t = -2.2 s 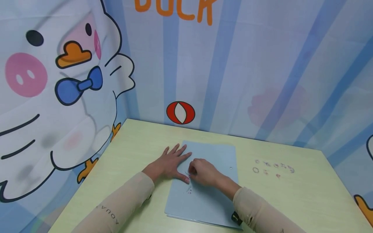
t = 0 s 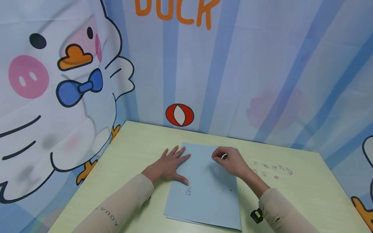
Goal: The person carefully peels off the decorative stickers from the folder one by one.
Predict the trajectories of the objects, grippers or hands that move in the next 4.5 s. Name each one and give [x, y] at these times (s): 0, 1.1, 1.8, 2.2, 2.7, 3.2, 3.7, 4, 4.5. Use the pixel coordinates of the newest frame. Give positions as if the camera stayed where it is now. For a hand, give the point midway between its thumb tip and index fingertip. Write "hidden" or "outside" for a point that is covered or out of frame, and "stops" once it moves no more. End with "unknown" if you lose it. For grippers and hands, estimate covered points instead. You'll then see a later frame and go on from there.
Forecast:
small purple decorative sticker: [212, 160] [244, 156] [269, 163] [282, 170] [284, 176] [284, 178] [284, 178] hidden hidden
right hand: [211, 155] [241, 152] [265, 156] [277, 165] [279, 170] [280, 171] [279, 167] [270, 162] [250, 154]

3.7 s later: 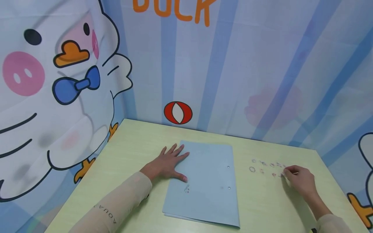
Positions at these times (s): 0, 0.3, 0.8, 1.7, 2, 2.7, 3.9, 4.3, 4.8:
right hand: [277, 165] [268, 160] [248, 152] [217, 153] [208, 156] [188, 167] [186, 184] stops

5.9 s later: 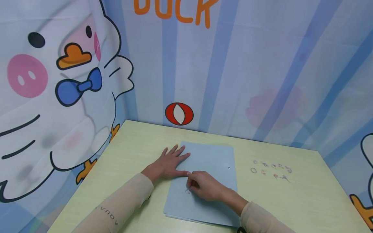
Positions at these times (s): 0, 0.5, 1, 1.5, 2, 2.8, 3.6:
small dark patterned sticker: [188, 190] [192, 185] [206, 177] [230, 167] [263, 165] [287, 167] [294, 177]
right hand: [189, 182] [193, 179] [205, 170] [228, 162] [259, 159] [281, 161] [290, 170]

